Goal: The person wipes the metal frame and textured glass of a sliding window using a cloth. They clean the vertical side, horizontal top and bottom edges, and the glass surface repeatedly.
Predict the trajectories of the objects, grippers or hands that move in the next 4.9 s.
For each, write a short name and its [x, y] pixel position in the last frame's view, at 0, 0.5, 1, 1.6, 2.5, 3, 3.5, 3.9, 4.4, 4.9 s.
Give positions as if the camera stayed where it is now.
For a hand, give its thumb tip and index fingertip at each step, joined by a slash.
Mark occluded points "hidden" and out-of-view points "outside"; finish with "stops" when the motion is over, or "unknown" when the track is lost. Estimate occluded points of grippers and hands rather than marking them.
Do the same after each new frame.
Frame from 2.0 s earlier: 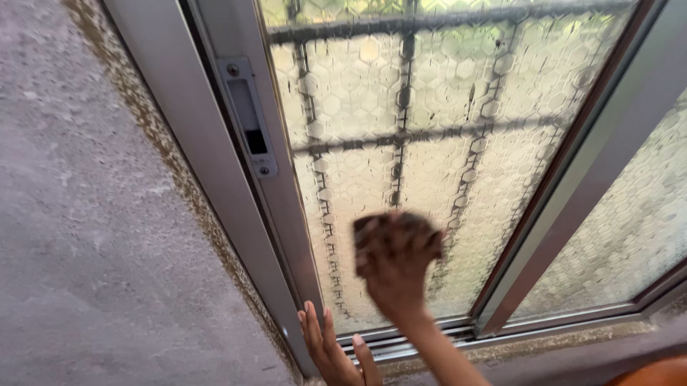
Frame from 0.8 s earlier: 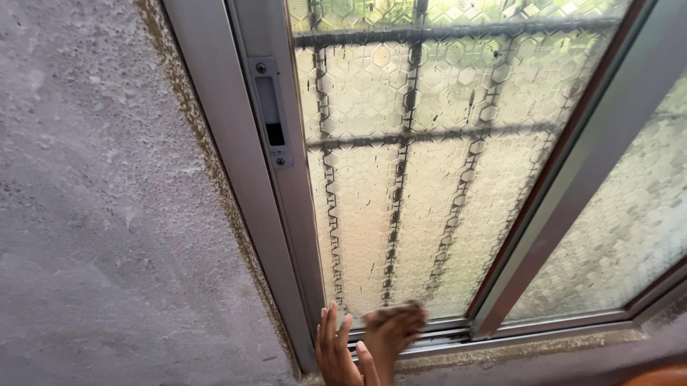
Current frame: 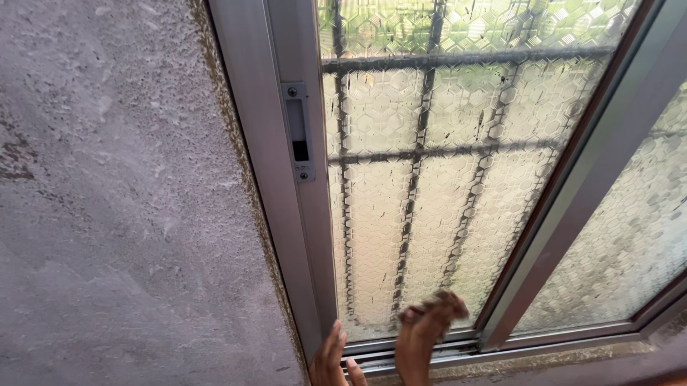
brown striped cloth: [438, 307] [347, 239] [361, 345] [452, 341] [395, 350] [426, 273] [375, 243] [430, 212] [476, 196] [406, 201]
sliding window panel with textured glass and latch: [435, 155] [435, 155] [435, 155] [435, 155] [435, 155] [435, 155] [435, 155] [488, 98] [543, 103] [522, 120]
left hand: [349, 357]/[342, 336] [323, 359]/[320, 353] [331, 369]/[330, 355] [349, 385]/[347, 368] [365, 367]/[364, 349] [348, 221]/[320, 183] [306, 178]/[302, 152] [351, 178]/[340, 152] [413, 177]/[418, 146] [382, 194]/[379, 182]
right hand: [413, 309]/[447, 296] [319, 268]/[319, 235] [353, 374]/[339, 357] [471, 352]/[457, 338] [401, 355]/[395, 340] [434, 278]/[437, 260] [381, 248]/[384, 223] [438, 216]/[446, 191] [477, 210]/[497, 176] [408, 228]/[427, 184]

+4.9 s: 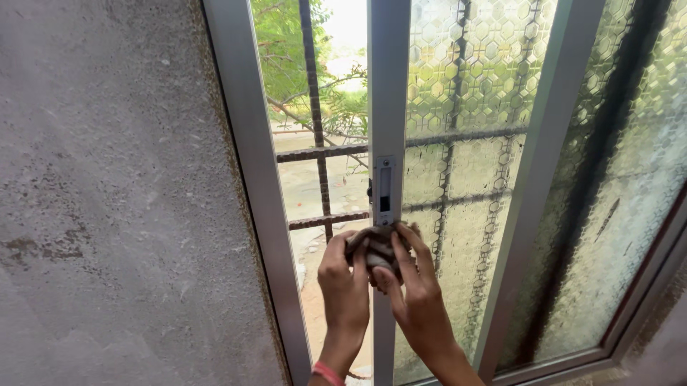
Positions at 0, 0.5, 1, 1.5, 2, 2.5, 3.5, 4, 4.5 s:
brown striped cloth: [378, 249] [384, 245] [387, 236] [382, 277] [376, 243] [378, 325] [376, 377] [377, 352] [379, 320]
left hand: [359, 245]/[356, 235] [363, 250]/[353, 224] [387, 236]/[369, 221] [379, 273]/[371, 261] [374, 240]/[374, 233] [369, 321]/[372, 308] [367, 375]/[367, 351] [371, 351]/[368, 335] [369, 319]/[368, 298]
right hand: [382, 270]/[391, 234] [393, 261]/[396, 229] [395, 255]/[395, 228] [397, 289]/[393, 272] [389, 252]/[386, 232] [390, 331]/[388, 322] [389, 377]/[388, 374] [387, 355]/[385, 345] [388, 330]/[390, 316]

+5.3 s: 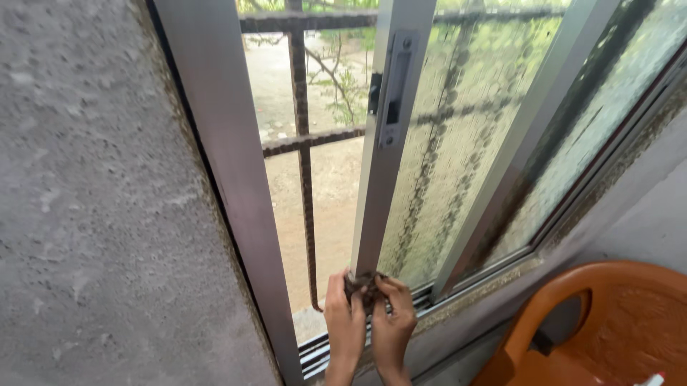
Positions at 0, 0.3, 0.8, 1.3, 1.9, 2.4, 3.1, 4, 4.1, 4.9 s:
brown striped cloth: [366, 289] [371, 262] [368, 277] [382, 191] [372, 245] outside outside hidden hidden hidden
left hand: [356, 289]/[349, 269] [362, 261]/[354, 241] [361, 274]/[355, 257] [379, 189]/[373, 184] [372, 246]/[355, 220] outside outside unknown
right hand: [379, 295]/[378, 279] [381, 270]/[382, 257] [382, 277]/[379, 270] [400, 199]/[398, 185] [386, 252]/[388, 242] [409, 3]/outside unknown

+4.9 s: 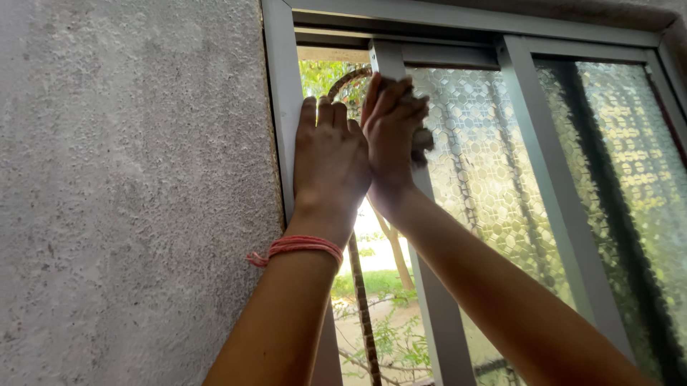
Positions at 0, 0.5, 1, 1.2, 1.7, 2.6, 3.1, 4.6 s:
brown striped cloth: [410, 118] [411, 99] [405, 98] [408, 125] [440, 231] [445, 323] [432, 235] outside
left hand: [356, 148]/[342, 128] [352, 154]/[336, 128] [356, 147]/[335, 130] [355, 154]/[335, 134] [364, 222]/[354, 197] [372, 365]/[356, 292] [374, 358]/[359, 307] outside
right hand: [400, 120]/[384, 74] [371, 89]/[375, 47] [372, 88]/[379, 53] [393, 117]/[392, 87] [431, 225]/[428, 189] [414, 344]/[436, 292] [409, 253]/[426, 200] outside

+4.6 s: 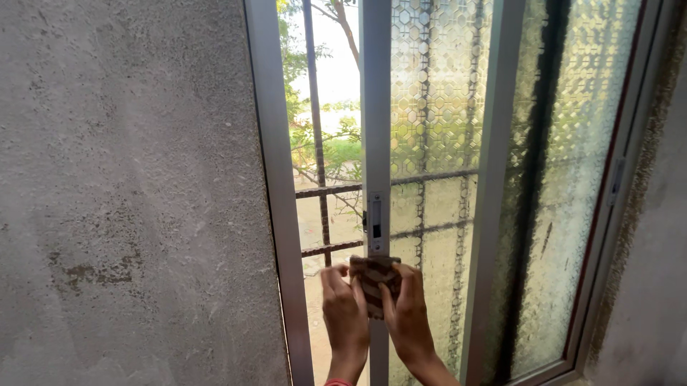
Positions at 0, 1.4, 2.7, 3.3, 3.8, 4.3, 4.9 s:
brown striped cloth: [375, 283] [378, 295] [378, 349] outside [382, 287] [378, 339] outside
left hand: [354, 279]/[347, 271] [370, 298]/[363, 288] [366, 355]/[366, 340] outside [374, 293]/[363, 276] [373, 343]/[364, 323] outside
right hand: [384, 287]/[390, 264] [395, 293]/[389, 287] [392, 345]/[390, 339] outside [395, 291]/[394, 276] [389, 338]/[389, 335] outside

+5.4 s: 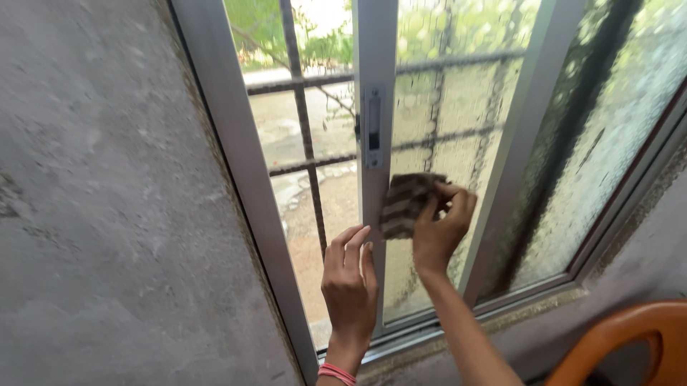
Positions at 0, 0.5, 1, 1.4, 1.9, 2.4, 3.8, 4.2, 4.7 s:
brown striped cloth: [410, 204] [433, 161] [443, 121] [419, 129] [377, 140] outside outside [276, 5] [319, 258]
sliding window panel with textured glass and latch: [445, 134] [445, 134] [479, 76] [469, 87] [414, 79] stops
left hand: [368, 246]/[364, 230] [399, 234]/[370, 201] [391, 216]/[391, 193] [369, 224]/[372, 197] [312, 250]/[312, 211] [294, 175]/[290, 122] [340, 113]/[285, 49] [348, 114]/[272, 34] [354, 269]/[300, 231]
right hand: [433, 192]/[435, 192] [404, 186]/[427, 142] [417, 154]/[425, 107] [407, 156]/[426, 102] [384, 163]/[369, 118] [289, 6]/outside outside [246, 96]/[217, 26] [324, 301]/[300, 280]

